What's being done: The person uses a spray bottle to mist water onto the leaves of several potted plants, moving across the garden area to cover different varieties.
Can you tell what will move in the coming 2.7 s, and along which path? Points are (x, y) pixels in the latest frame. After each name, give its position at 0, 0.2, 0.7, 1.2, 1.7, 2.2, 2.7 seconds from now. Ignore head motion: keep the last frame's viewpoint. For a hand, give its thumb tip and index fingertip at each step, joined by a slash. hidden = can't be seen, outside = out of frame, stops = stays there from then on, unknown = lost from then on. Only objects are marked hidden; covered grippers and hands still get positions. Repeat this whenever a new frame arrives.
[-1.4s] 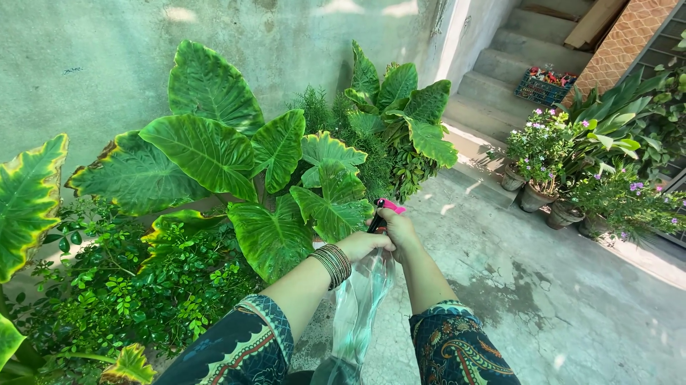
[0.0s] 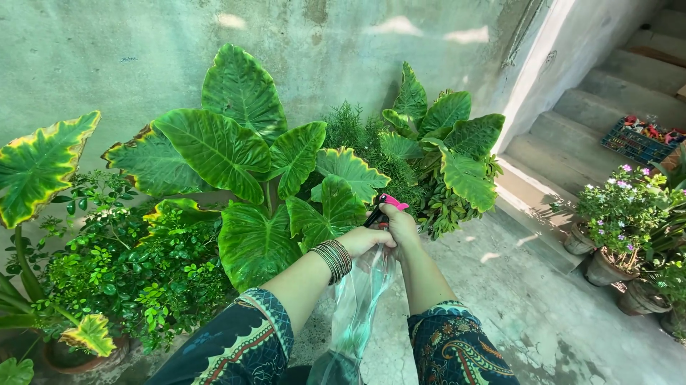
clear spray bottle with pink and black nozzle: (366, 280) (371, 280) (376, 279) (375, 280) (372, 279) (366, 279) (350, 274)
left hand: (392, 243)/(391, 249) (397, 242)/(398, 248) (402, 241)/(403, 244) (402, 243)/(402, 248) (398, 242)/(396, 247) (390, 239)/(390, 241) (371, 234)/(371, 238)
right hand: (382, 205)/(375, 208) (388, 204)/(381, 208) (392, 203)/(384, 207) (391, 207)/(385, 210) (387, 206)/(381, 210) (377, 204)/(369, 209) (356, 201)/(349, 206)

